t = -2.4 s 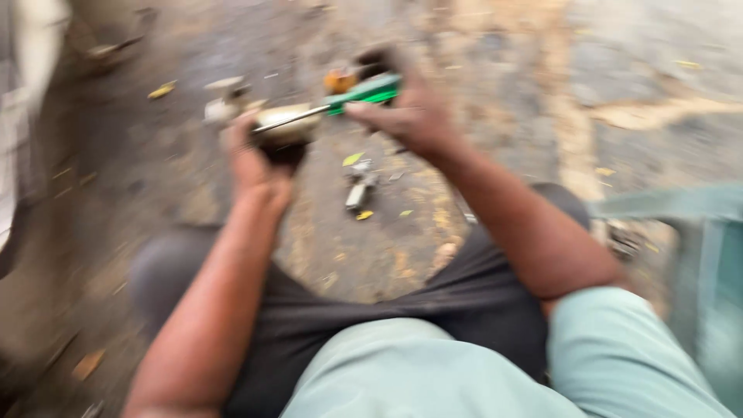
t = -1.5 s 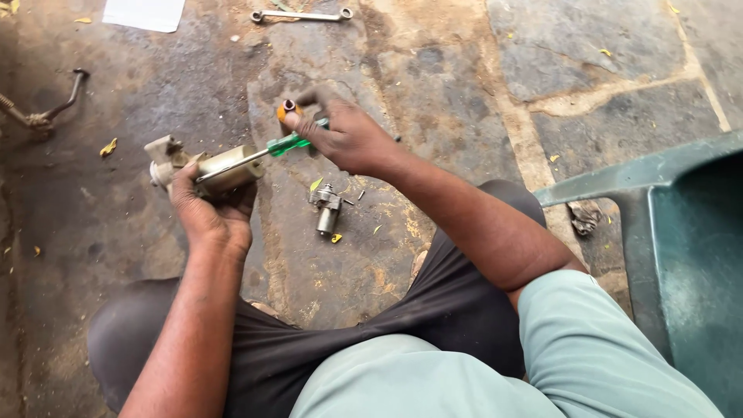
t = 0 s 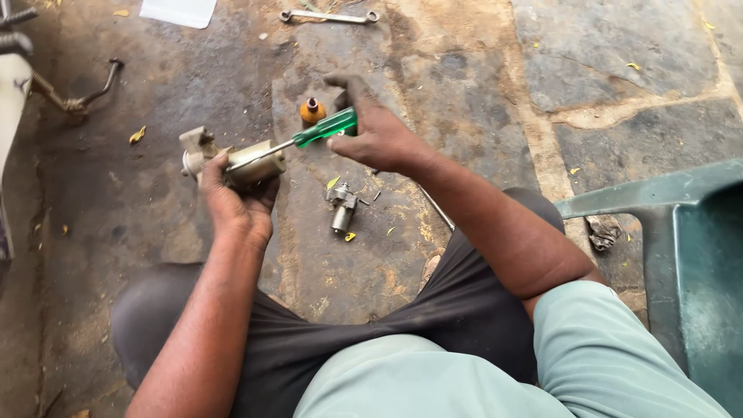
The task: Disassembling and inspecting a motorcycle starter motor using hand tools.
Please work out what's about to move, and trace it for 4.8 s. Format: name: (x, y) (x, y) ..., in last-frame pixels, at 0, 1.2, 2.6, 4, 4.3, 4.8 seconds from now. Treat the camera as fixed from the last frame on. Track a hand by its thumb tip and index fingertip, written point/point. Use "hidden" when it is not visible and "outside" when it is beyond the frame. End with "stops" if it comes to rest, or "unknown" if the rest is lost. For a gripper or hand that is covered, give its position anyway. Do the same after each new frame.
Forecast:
green-handled screwdriver: (296, 140) (307, 142) (378, 158) (371, 153) (385, 171) (386, 180)
grey starter motor brush housing: (199, 154) (205, 159) (223, 155) (112, 165) (154, 168) (188, 163)
cylindrical metal motor casing: (255, 164) (267, 161) (279, 163) (338, 153) (334, 137) (349, 132)
motor armature with copper commutator: hidden hidden hidden (304, 149) (302, 127) (323, 112)
left hand: (221, 157)/(234, 155) (231, 155)/(253, 155) (244, 147)/(264, 151) (52, 162)/(122, 130) (92, 151)/(183, 127) (167, 136)/(261, 118)
right hand: (326, 132)/(330, 86) (332, 136)/(333, 101) (386, 165)/(396, 158) (341, 179)/(349, 141) (340, 160)/(334, 133) (355, 149)/(347, 137)

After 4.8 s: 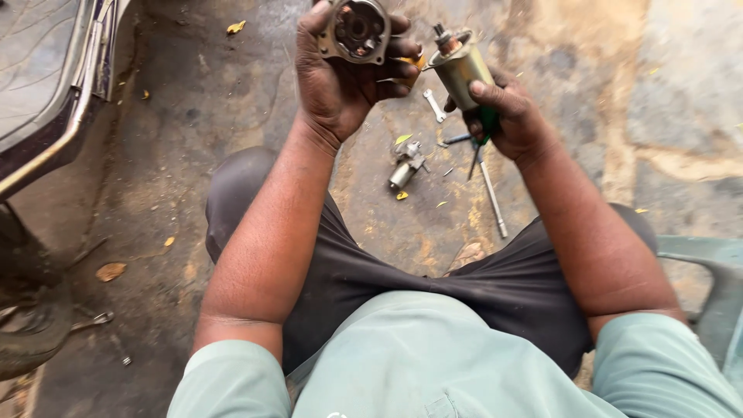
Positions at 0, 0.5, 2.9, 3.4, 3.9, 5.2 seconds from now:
green-handled screwdriver: (483, 135) (462, 162) hidden (463, 70) hidden (404, 67)
grey starter motor brush housing: (355, 30) (343, 21) (345, 151) stops
cylindrical metal motor casing: (464, 73) (479, 89) hidden (427, 21) (393, 103) (390, 205)
motor armature with copper commutator: (447, 43) (471, 72) hidden hidden hidden (343, 31)
left hand: (315, 8)/(401, 23) outside/(438, 1) unknown
right hand: (469, 91)/(455, 80) (474, 125)/(476, 64) unknown

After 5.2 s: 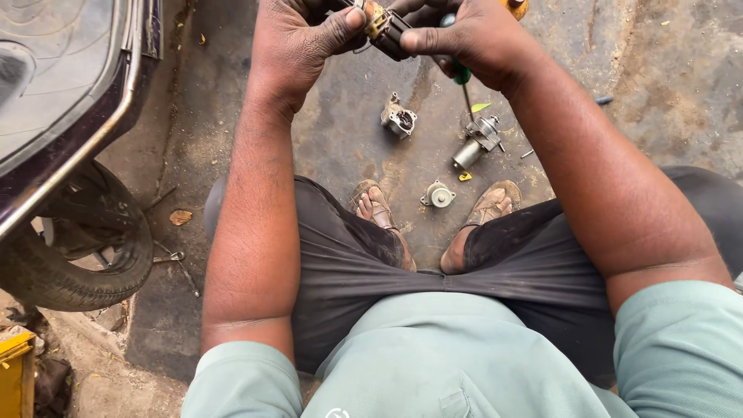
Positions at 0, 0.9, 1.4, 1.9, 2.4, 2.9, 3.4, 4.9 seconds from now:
green-handled screwdriver: (462, 77) (448, 40) hidden hidden hidden (438, 156) (427, 160) hidden
grey starter motor brush housing: (398, 117) (398, 117) (398, 117) (398, 117) (398, 117) (399, 116) (401, 118) (375, 53)
motor armature with copper commutator: (384, 28) (372, 30) (392, 16) (393, 36) (409, 94) (414, 114) (422, 116) (419, 130)
thin black O-ring: (361, 43) (446, 120) stops
left hand: (359, 14)/outside (338, 0)/outside (343, 10)/outside unknown
right hand: (405, 42)/(395, 19) (408, 86)/(409, 47) unknown

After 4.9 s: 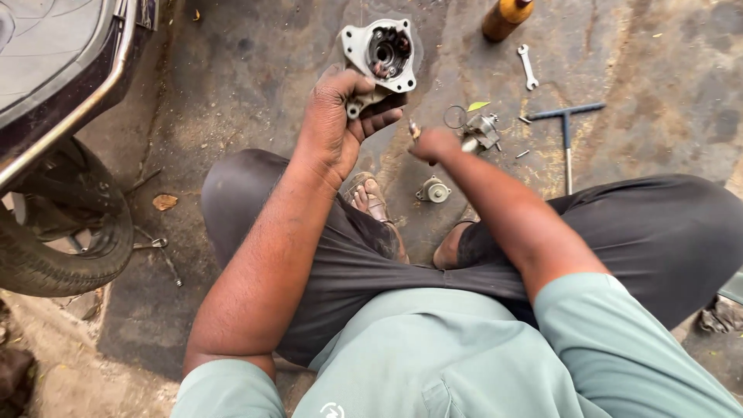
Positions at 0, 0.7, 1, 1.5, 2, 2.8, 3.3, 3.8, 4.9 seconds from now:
grey starter motor brush housing: (381, 58) (377, 53) (375, 46) (430, 68) (440, 74) (432, 66) (428, 66) (415, 89) (368, 55)
motor armature with copper commutator: (416, 132) (413, 162) stops
left hand: (361, 80)/(370, 66) (367, 92)/(372, 46) (370, 89)/(364, 36) (400, 110)/(406, 55) (399, 117)/(412, 63) (413, 110)/(400, 61) (395, 115)/(405, 57) (388, 126)/(410, 64) (375, 90)/(398, 57)
right hand: (407, 152)/(423, 156) (413, 127)/(424, 112) (455, 73)/(463, 57) (439, 96)/(447, 80) (452, 99)/(456, 88) (452, 92)/(462, 89) (446, 90)/(460, 92) (496, 39)/(488, 28) (443, 85)/(427, 45)

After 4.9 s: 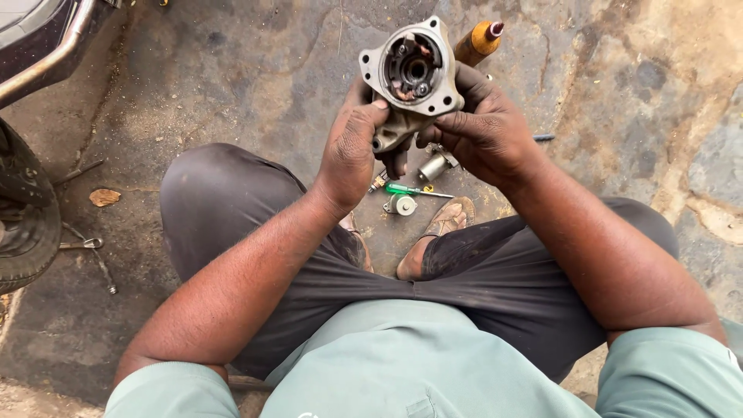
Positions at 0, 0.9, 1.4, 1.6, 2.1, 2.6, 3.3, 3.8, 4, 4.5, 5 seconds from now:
grey starter motor brush housing: (410, 72) (445, 114) (438, 107) (440, 108) (438, 107) (430, 95) (404, 87) (426, 130) (431, 117) (451, 122) (443, 120)
orange oil bottle with red nozzle: (477, 43) (477, 43) (477, 43) (477, 43) (477, 43) (477, 43) (490, 31) (507, 36) (517, 40) (564, 55) (587, 88)
left hand: (379, 104)/(400, 76) (405, 129)/(414, 73) (397, 128)/(410, 77) (401, 126)/(411, 76) (402, 123)/(410, 72) (392, 122)/(406, 74) (407, 115)/(426, 89) (435, 153)/(404, 108) (438, 145)/(404, 101) (450, 151)/(426, 111) (444, 149)/(427, 110)
right hand: (442, 110)/(429, 69) (458, 103)/(433, 88) (452, 75)/(430, 80) (453, 85)/(431, 81) (463, 97)/(429, 89) (451, 115)/(430, 89) (469, 69)/(472, 56) unknown

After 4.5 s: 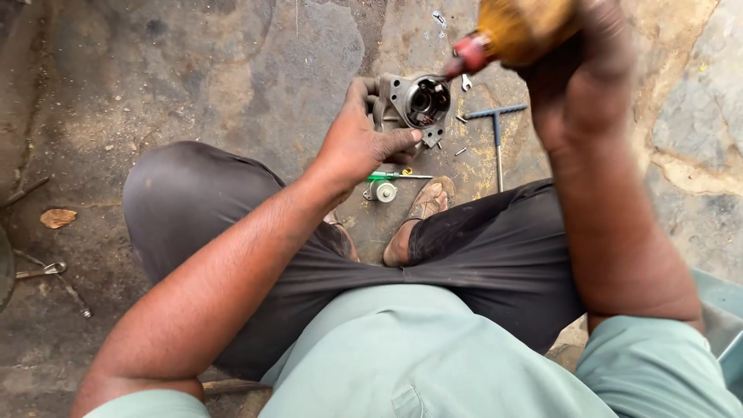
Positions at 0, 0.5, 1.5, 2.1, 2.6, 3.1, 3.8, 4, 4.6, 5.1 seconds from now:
green-handled screwdriver: (397, 176) (397, 176) (397, 176) (397, 176) (397, 176) (397, 176) (403, 127) (472, 82) (472, 107) (454, 106)
grey starter motor brush housing: (417, 104) (408, 103) (417, 101) (370, 96) (369, 54) (379, 60) (376, 67) (371, 79) (398, 126) (398, 128)
orange oil bottle with red nozzle: (525, 26) (553, 62) (566, 47) (468, 73) (440, 80) stops
left hand: (418, 135)/(390, 94) (412, 134)/(390, 94) (417, 134)/(393, 90) (367, 121)/(367, 90) (363, 94)/(362, 57) (367, 96)/(367, 54) (364, 65)/(377, 57) (333, 41)/(382, 67) (380, 84)/(393, 101) (386, 88)/(390, 112)
right hand: (600, 8)/outside (513, 112)/(618, 20) (510, 133)/(597, 56) unknown

